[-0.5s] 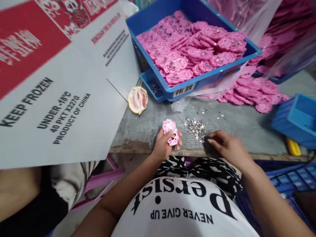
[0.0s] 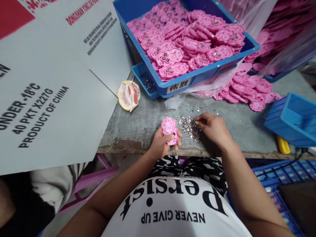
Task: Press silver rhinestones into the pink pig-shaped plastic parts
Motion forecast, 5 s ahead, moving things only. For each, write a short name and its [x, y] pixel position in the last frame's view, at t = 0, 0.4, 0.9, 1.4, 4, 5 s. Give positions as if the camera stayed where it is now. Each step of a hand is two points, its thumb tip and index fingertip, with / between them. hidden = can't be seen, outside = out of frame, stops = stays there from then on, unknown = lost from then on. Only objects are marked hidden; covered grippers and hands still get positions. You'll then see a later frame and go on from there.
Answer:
pink pig-shaped plastic part: [169, 130] [164, 128] [165, 128] [165, 128] [163, 137] [171, 135]
left hand: [176, 136]/[175, 122] [171, 130]/[167, 118] [171, 131]/[169, 119] [172, 132]/[169, 119] [155, 141]/[170, 119] [169, 136]/[174, 121]
right hand: [197, 123]/[195, 122] [180, 118]/[178, 119] [179, 116]/[178, 118] [189, 115]/[191, 115] [182, 139]/[183, 141] [180, 136]/[182, 142]

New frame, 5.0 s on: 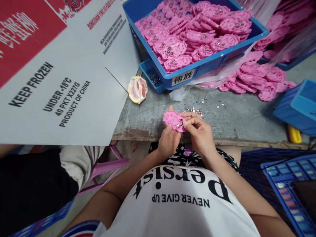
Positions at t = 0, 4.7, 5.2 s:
pink pig-shaped plastic part: [175, 120] [182, 139] [173, 131]
left hand: [172, 120]/[178, 109] [188, 137]/[194, 139] [179, 132]/[179, 130]

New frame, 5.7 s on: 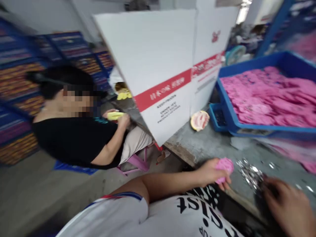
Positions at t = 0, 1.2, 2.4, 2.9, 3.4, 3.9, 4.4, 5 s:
pink pig-shaped plastic part: [224, 170] [214, 158] [213, 157] [214, 157] [215, 157] [216, 156] [220, 160] [222, 162]
left hand: [232, 180]/[228, 172] [221, 161]/[217, 160] [221, 161]/[217, 159] [222, 162]/[217, 161] [222, 162]/[217, 160] [225, 160]/[220, 159] [229, 164]/[223, 162] [231, 166]/[224, 165]
right hand: [262, 187]/[259, 181] [265, 159]/[280, 158] [302, 181]/outside outside outside [274, 197]/[271, 195] [255, 181]/[251, 182] [253, 181]/[249, 177]

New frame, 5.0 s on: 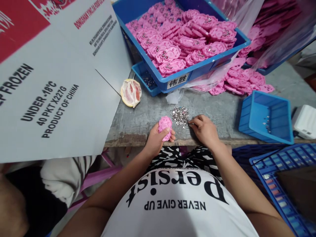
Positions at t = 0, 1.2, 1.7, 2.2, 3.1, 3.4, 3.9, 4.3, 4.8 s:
pink pig-shaped plastic part: [165, 128] [168, 132] [178, 126] [177, 127] [178, 130] [178, 131] [178, 129] [180, 131] [186, 143]
left hand: [172, 128]/[169, 128] [176, 131]/[172, 129] [186, 135]/[180, 128] [190, 136]/[181, 126] [189, 139]/[183, 129] [189, 140]/[182, 129] [192, 139]/[183, 130] [192, 141]/[184, 131] [186, 130]/[193, 139]
right hand: [191, 124]/[188, 123] [192, 123]/[190, 125] [189, 135]/[187, 137] [191, 133]/[185, 134] [188, 136]/[183, 134] [189, 138]/[182, 136] [189, 139]/[190, 138] [190, 139]/[192, 145] [193, 143]/[195, 147]

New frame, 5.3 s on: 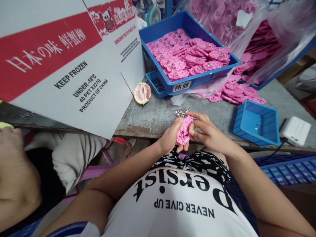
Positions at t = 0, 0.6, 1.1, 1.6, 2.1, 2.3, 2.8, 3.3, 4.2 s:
pink pig-shaped plastic part: [185, 130] [186, 130] [173, 124] [153, 124] stops
left hand: [186, 116]/[191, 125] [187, 122]/[190, 123] [177, 127]/[174, 121] [160, 126]/[159, 122] [161, 126]/[160, 122] [159, 123]/[157, 120] [158, 120]/[156, 120] [156, 121]/[155, 120] [161, 123]/[157, 119]
right hand: [189, 131]/[192, 137] [188, 130]/[190, 132] [198, 116]/[198, 119] unknown

